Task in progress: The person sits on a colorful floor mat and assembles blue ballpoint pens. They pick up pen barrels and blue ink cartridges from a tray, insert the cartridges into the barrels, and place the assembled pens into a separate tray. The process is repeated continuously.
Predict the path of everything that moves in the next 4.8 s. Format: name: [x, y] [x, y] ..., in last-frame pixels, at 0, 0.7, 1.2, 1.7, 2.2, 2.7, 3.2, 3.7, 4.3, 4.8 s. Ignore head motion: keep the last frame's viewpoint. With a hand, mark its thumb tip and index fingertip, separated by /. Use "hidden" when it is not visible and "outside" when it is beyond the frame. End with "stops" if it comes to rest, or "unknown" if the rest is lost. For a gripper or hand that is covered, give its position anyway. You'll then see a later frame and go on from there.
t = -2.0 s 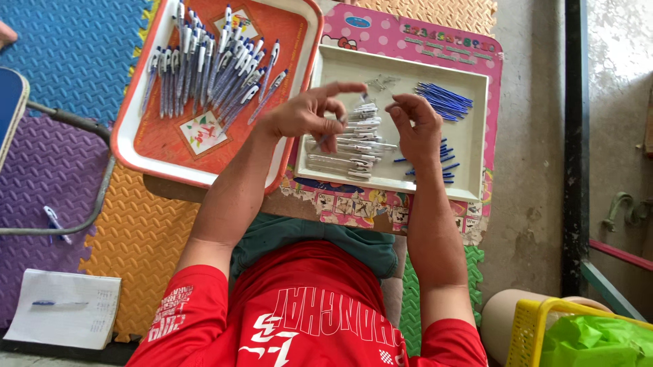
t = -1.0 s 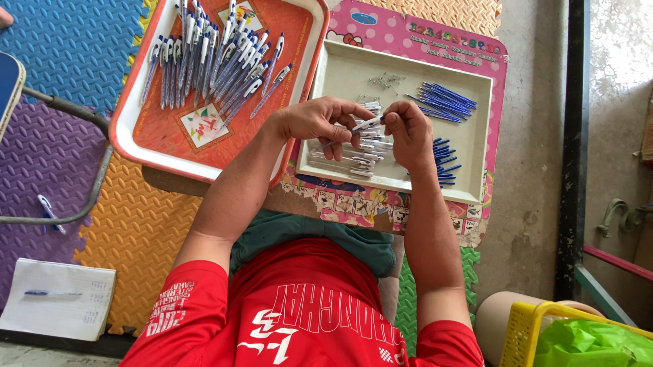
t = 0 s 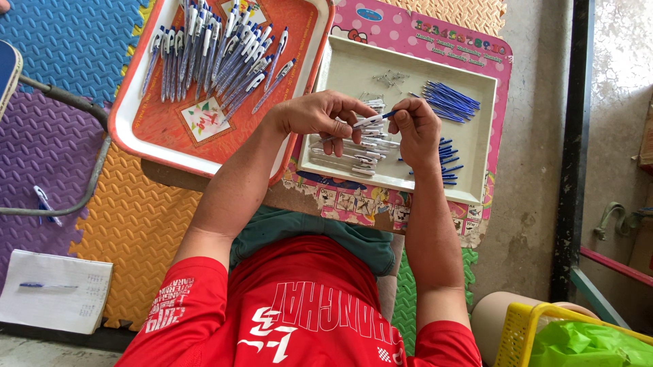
clear pen barrel with white clip: [357, 125] [358, 118] [355, 118] [316, 52] [281, 46] [277, 60] stops
clear pen barrel with white clip: hidden hidden hidden hidden hidden [383, 105] [371, 98] [371, 90] [368, 93] [368, 107]
short blue pen plunger: [389, 114] [382, 104] [353, 68] [325, 33] hidden hidden hidden hidden hidden hidden
left hand: [352, 132]/[377, 115] [355, 127]/[376, 107] [358, 116]/[376, 100] [317, 57]/[320, 37] [292, 33]/[290, 25] [377, 105]/[376, 98] [364, 99]/[373, 90] [362, 92]/[370, 85] [359, 95]/[369, 89] [364, 104]/[371, 100]
right hand: [402, 109]/[396, 110] [383, 110]/[383, 106] [383, 104]/[384, 96] [418, 102]/[418, 93] [387, 149]/[389, 138] [399, 129]/[411, 102] [395, 148]/[396, 134] [399, 121]/[402, 118] [391, 150]/[393, 145] [401, 116]/[401, 113]

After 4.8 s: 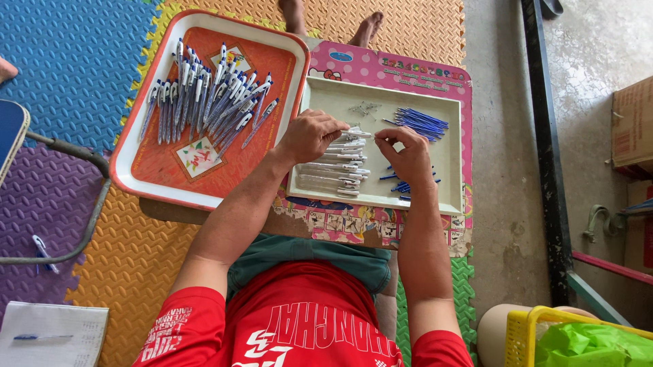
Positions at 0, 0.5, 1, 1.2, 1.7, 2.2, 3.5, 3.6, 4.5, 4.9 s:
clear pen barrel with white clip: [347, 134] [350, 135] [352, 138] [351, 137] [350, 128] [350, 130] [353, 141] [353, 142] [349, 114] [349, 142]
thin blue ink cartridge: hidden hidden hidden hidden hidden [404, 131] [378, 146] hidden hidden hidden
left hand: [343, 131]/[349, 128] [344, 133]/[351, 131] [345, 137]/[353, 136] [344, 136]/[350, 136] [344, 130]/[351, 127] [342, 132]/[349, 129] [344, 136]/[351, 135] [345, 140]/[352, 138] [342, 127]/[349, 115] [346, 147]/[355, 138]
right hand: [377, 139]/[377, 136] [380, 140]/[377, 138] [373, 140]/[375, 137] [379, 140]/[376, 135] [409, 139]/[411, 135] [401, 138]/[402, 137] [382, 145]/[378, 145] [382, 137]/[373, 134] [391, 152]/[389, 151] [381, 130]/[372, 126]

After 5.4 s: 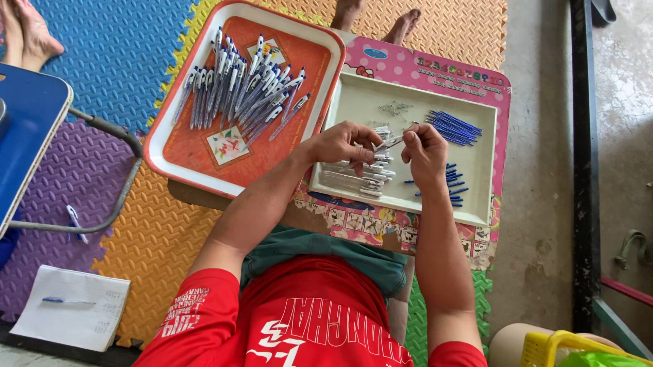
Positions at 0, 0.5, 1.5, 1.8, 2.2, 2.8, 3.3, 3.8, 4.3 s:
thin blue ink cartridge: [398, 141] [417, 139] [425, 136] [424, 134] [413, 134] [420, 137] [412, 140] hidden hidden
right hand: [409, 132]/[407, 134] [455, 125]/[441, 128] [479, 127]/[469, 129] [478, 126]/[468, 128] [449, 126]/[444, 132] [464, 127]/[454, 131] [441, 126]/[433, 135] [436, 144]/[430, 134] [407, 139]/[409, 131]

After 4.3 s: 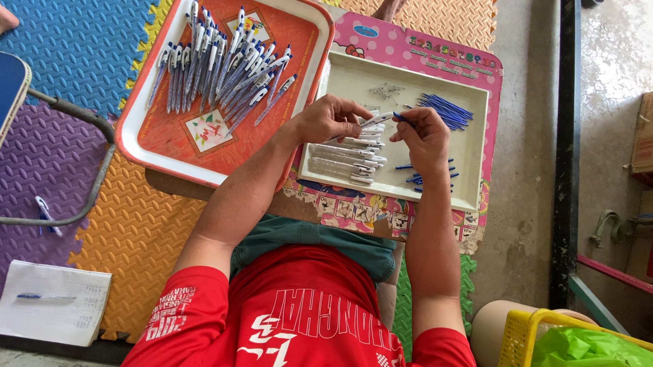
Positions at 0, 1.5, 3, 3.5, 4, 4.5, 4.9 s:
clear pen barrel with white clip: [367, 123] [368, 127] [239, 53] hidden hidden hidden hidden
clear pen barrel with white clip: hidden hidden hidden [358, 130] [363, 110] [360, 110] [358, 108]
left hand: [361, 132]/[374, 119] [362, 136]/[374, 123] [241, 56]/[236, 50] [370, 136]/[368, 129] [368, 117]/[364, 110] [364, 117]/[365, 106] [364, 112]/[362, 102]
right hand: [400, 124]/[402, 116] [400, 119]/[394, 109] [394, 138]/[393, 136] [386, 160]/[385, 152] [457, 121]/[454, 116] [400, 136]/[401, 134] [406, 117]/[403, 110]

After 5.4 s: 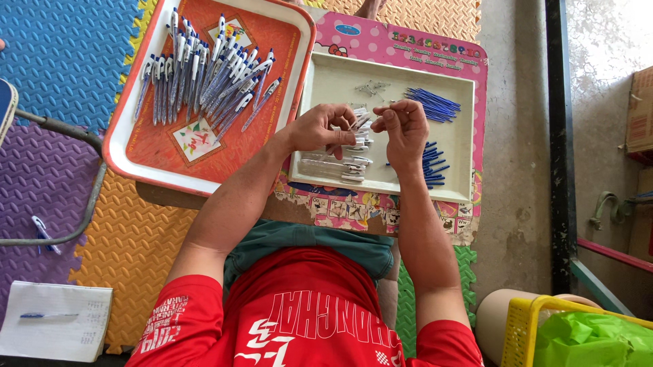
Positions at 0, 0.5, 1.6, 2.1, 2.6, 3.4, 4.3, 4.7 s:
clear pen barrel with white clip: [351, 128] [353, 130] [353, 127] [351, 127] [351, 124] [347, 120] [345, 118] [342, 119]
thin blue ink cartridge: hidden hidden hidden hidden [408, 108] [384, 121] hidden hidden
left hand: [357, 136]/[355, 128] [357, 140]/[356, 131] [353, 138]/[358, 124] [354, 137]/[358, 122] [352, 134]/[356, 121] [346, 129]/[350, 118] [344, 125]/[353, 115] [343, 125]/[349, 113]
right hand: [389, 111]/[392, 107] [383, 114]/[385, 110] [378, 122]/[375, 113] [419, 117]/[419, 110] [412, 114]/[414, 115] [386, 119]/[382, 118] [396, 132]/[395, 127] [381, 165]/[382, 158]

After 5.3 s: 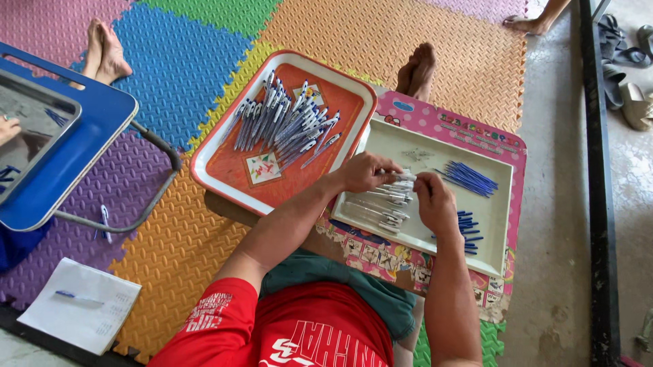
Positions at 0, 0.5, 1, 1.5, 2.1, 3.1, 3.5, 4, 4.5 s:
clear pen barrel with white clip: [393, 175] [389, 170] [388, 179] [394, 177] [394, 177] [303, 96] hidden hidden hidden
clear pen barrel with white clip: hidden hidden hidden hidden hidden hidden [391, 176] [391, 155] [396, 171]
short blue pen plunger: [422, 195] [418, 177] [411, 185] [421, 175] [412, 173] hidden hidden hidden hidden
left hand: [396, 178]/[403, 172] [393, 173]/[398, 169] [389, 182]/[396, 177] [393, 186]/[400, 177] [396, 186]/[402, 176] [318, 113]/[314, 98] [404, 187]/[406, 171] [390, 163]/[391, 158] [398, 176]/[397, 170]
right hand: [418, 181]/[416, 177] [426, 185]/[423, 174] [420, 186]/[416, 180] [433, 177]/[430, 170] [418, 176]/[416, 174] [408, 188]/[408, 179] [415, 181]/[412, 175] [417, 184]/[419, 182] [429, 174]/[427, 172]

